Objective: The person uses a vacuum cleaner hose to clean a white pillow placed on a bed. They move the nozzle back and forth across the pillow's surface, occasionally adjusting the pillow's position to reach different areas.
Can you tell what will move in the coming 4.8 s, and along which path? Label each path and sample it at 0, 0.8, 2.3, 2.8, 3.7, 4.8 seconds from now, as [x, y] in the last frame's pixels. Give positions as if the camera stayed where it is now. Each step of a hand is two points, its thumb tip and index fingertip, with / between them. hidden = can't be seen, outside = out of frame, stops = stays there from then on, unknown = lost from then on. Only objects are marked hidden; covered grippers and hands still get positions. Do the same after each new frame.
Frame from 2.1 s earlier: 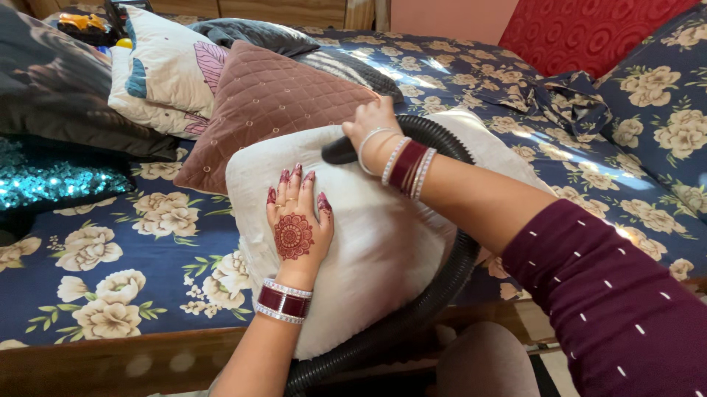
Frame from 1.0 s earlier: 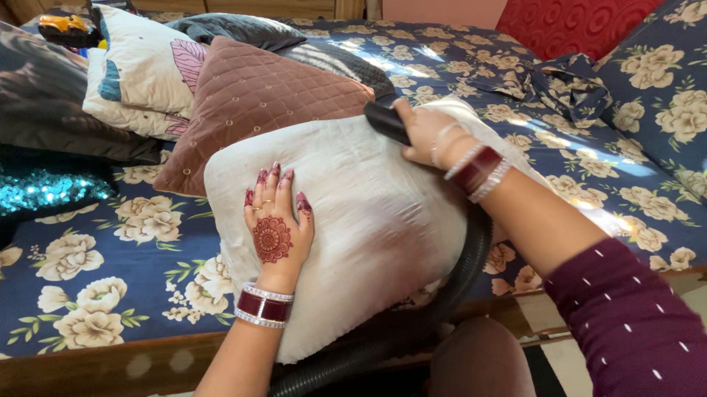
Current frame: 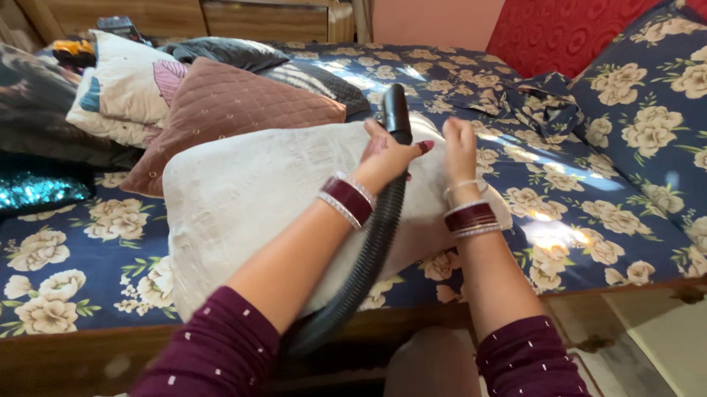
black vacuum hose with nozzle: [381, 226] [337, 203] [326, 188] [343, 203] [338, 192] [334, 193]
left hand: [430, 144]/[384, 133] [406, 138]/[404, 119] [406, 118]/[399, 117] [402, 137]/[394, 125] [401, 142]/[395, 139] [403, 146]/[404, 133]
right hand: [446, 122]/[446, 118] [426, 162]/[439, 148] [430, 148]/[432, 141] [428, 148]/[429, 143] [431, 149]/[429, 148] [433, 150]/[430, 149]

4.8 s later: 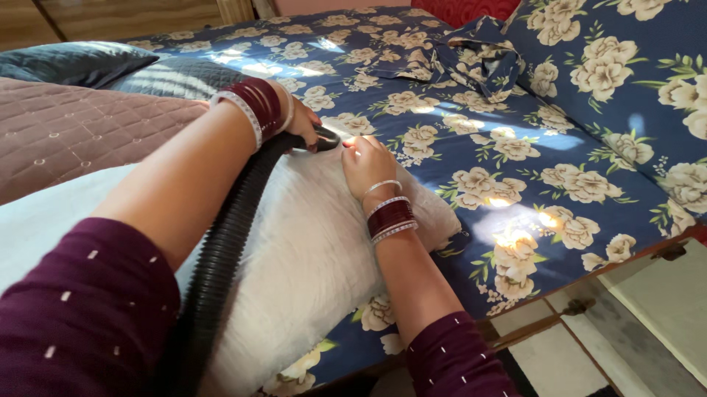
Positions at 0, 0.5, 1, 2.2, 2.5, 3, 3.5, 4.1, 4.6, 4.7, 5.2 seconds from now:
black vacuum hose with nozzle: [232, 226] [158, 229] [216, 247] [138, 292] [70, 327] outside outside outside outside outside [45, 346]
left hand: [310, 150]/[315, 127] [274, 170]/[289, 142] [297, 164]/[305, 129] [261, 197]/[277, 172] [216, 227]/[244, 191] [74, 280]/[116, 217] [78, 246]/[75, 188] [67, 236]/[80, 185] [7, 396]/[49, 304] outside/[41, 331] [144, 199]/[136, 154]
right hand: [349, 148]/[347, 146] [351, 146]/[347, 143] [351, 149]/[347, 145] [342, 171]/[338, 159] [344, 171]/[338, 157] [346, 171]/[340, 157] [178, 235]/[168, 201] [181, 231]/[166, 197] [172, 238]/[159, 203] [173, 236]/[159, 201] [197, 223]/[204, 175]

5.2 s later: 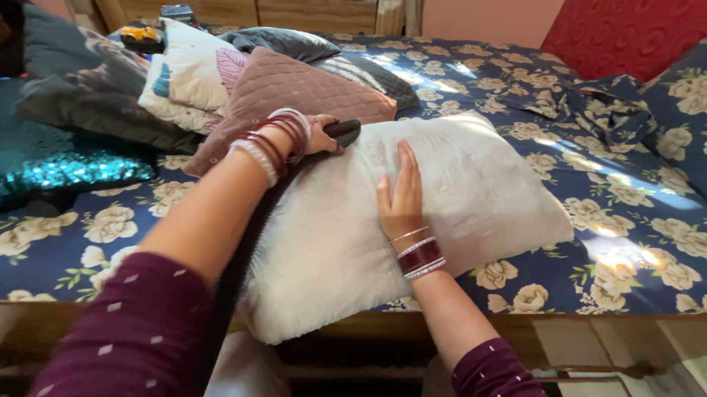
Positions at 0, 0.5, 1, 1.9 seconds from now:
black vacuum hose with nozzle: [252, 234] [240, 234] [193, 250] [169, 236]
left hand: [341, 152]/[335, 120] [336, 157]/[336, 130] [318, 189]/[325, 154] [308, 199]/[320, 162]

